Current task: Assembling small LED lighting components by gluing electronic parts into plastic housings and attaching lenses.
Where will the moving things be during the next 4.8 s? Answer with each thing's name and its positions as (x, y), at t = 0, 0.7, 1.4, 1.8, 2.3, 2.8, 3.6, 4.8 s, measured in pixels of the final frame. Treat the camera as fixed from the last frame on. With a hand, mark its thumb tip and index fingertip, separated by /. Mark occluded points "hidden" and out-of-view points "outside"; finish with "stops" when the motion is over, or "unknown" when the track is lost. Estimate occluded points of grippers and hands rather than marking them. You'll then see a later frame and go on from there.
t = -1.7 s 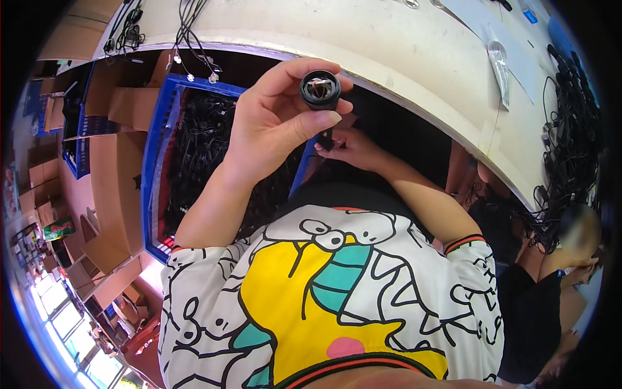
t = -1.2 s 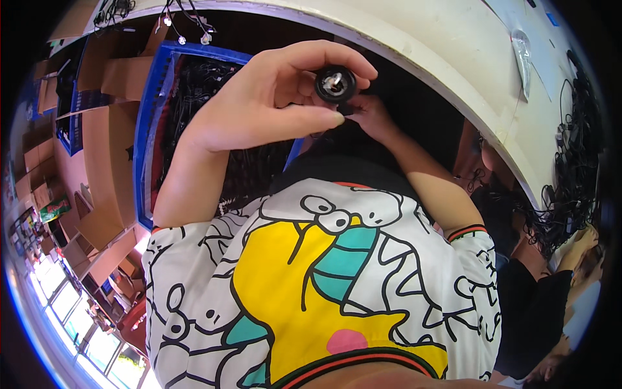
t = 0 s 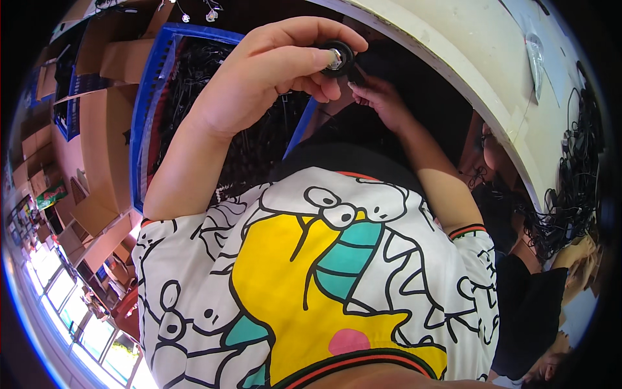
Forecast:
black gooseneck LED lamp: (336, 59) (367, 62) (364, 7) (385, 22) (401, 43) (388, 53) (423, 67) (444, 118)
clear round lens: hidden hidden outside (427, 10) (403, 42) (389, 51) (434, 65) hidden
black ribbed ring cap: hidden hidden hidden hidden hidden hidden (465, 58) (469, 125)
left hand: (330, 61)/(355, 46) (362, 91)/(387, 52) (375, 37)/outside (386, 44)/(399, 33) (395, 67)/(407, 58) (392, 86)/(398, 66) (417, 89)/(425, 71) (444, 145)/(446, 125)
right hand: (354, 87)/(350, 87) (345, 94)/(348, 97) outside (442, 15)/outside (469, 43)/(457, 1) unknown

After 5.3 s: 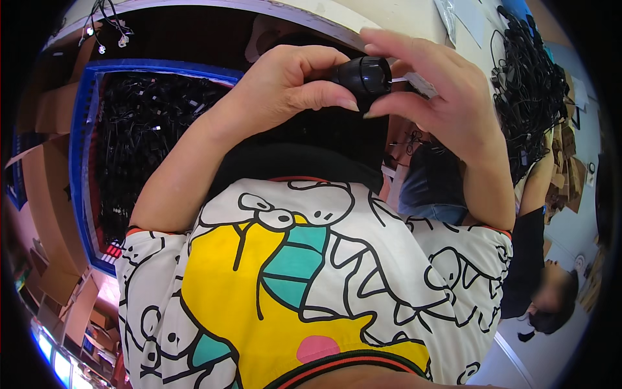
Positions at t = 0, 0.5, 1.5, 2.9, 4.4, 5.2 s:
black gooseneck LED lamp: (350, 78) (341, 54) (259, 3) hidden hidden hidden
black ribbed ring cap: (375, 76) (363, 47) outside hidden hidden hidden
left hand: (356, 104)/(354, 85) (337, 85)/(336, 64) (267, 24)/(283, 15) (383, 37)/(394, 11) unknown
right hand: (378, 104)/(377, 53) (368, 69)/(363, 40) (303, 131)/(296, 112) unknown

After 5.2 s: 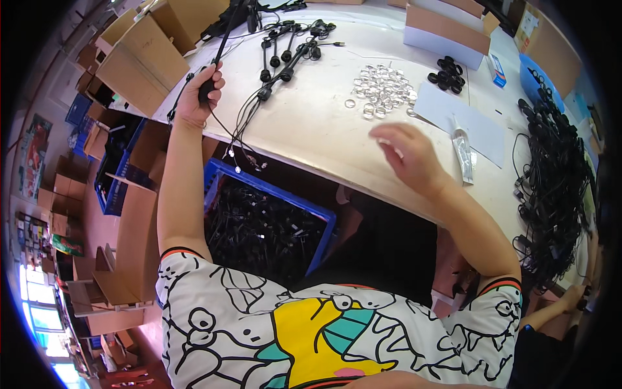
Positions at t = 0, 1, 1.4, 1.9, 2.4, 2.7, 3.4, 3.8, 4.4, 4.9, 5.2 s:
black gooseneck lamp with protruding LED wire: (206, 92) (304, 175) (333, 173) (335, 165) (279, 145) (277, 144) (386, 214) (420, 224) (404, 229) (373, 222) (376, 224)
left hand: (211, 67)/(221, 66) (271, 177)/(306, 151) (312, 180)/(339, 153) (331, 173)/(341, 147) (263, 160)/(282, 124) (258, 164)/(278, 124) (381, 230)/(390, 198) (414, 236)/(419, 228) (400, 240)/(410, 226) (366, 207)/(369, 211) (363, 212)/(365, 218)
right hand: (385, 146)/(376, 138) (381, 243)/(384, 252) (385, 249)/(388, 258) (384, 256)/(390, 241) (384, 262)/(386, 258) (381, 262)/(385, 262) (412, 238)/(416, 209) (430, 235)/(428, 213) (403, 219)/(401, 210) (383, 223)/(383, 215) (386, 220)/(383, 211)

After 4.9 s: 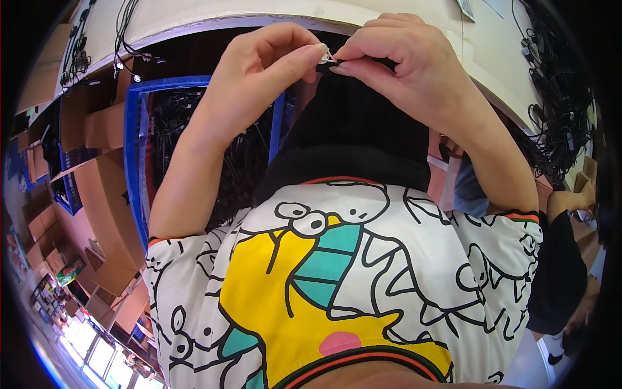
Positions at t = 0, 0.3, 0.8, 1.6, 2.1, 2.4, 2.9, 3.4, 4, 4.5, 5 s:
black gooseneck lamp with protruding LED wire: (332, 70) (339, 72) (342, 77) (343, 88) (349, 83) (355, 60) (352, 62) (369, 62) (371, 60) (376, 63) (375, 90)
left hand: (314, 45)/(320, 54) (310, 56)/(317, 67) (327, 78)/(333, 95) (327, 79)/(332, 101) (338, 94)/(341, 114) (339, 83)/(347, 96) (344, 87)/(357, 84) (360, 92)/(366, 91) (369, 81)/(376, 86) (365, 92)/(374, 99) (349, 101)/(354, 105)
right hand: (350, 68)/(348, 55) (354, 63)/(346, 49) (369, 84)/(364, 79) (374, 100)/(363, 88) (374, 98)/(364, 87) (376, 77)/(375, 64) (371, 76)/(363, 64) (391, 84)/(378, 72) (398, 59)/(396, 55) (480, 104)/(475, 96) (393, 84)/(385, 79)

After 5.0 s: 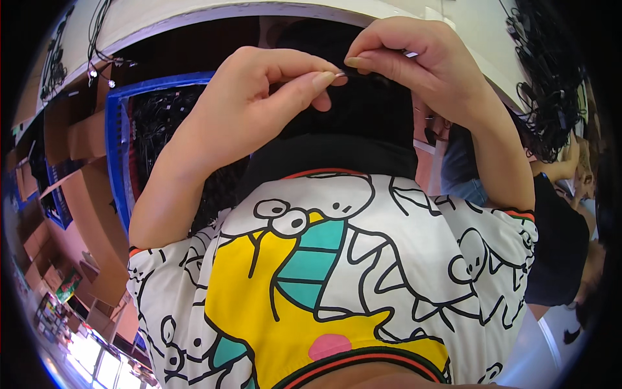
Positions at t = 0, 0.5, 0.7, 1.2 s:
black gooseneck lamp with protruding LED wire: (350, 68) (369, 41) (366, 46) (366, 72)
left hand: (321, 82)/(329, 86) (337, 40)/(348, 43) (345, 63)/(353, 67) (347, 69)/(349, 90)
right hand: (369, 61)/(360, 56) (384, 36)/(388, 33) (397, 15)/(409, 18) (379, 75)/(364, 51)

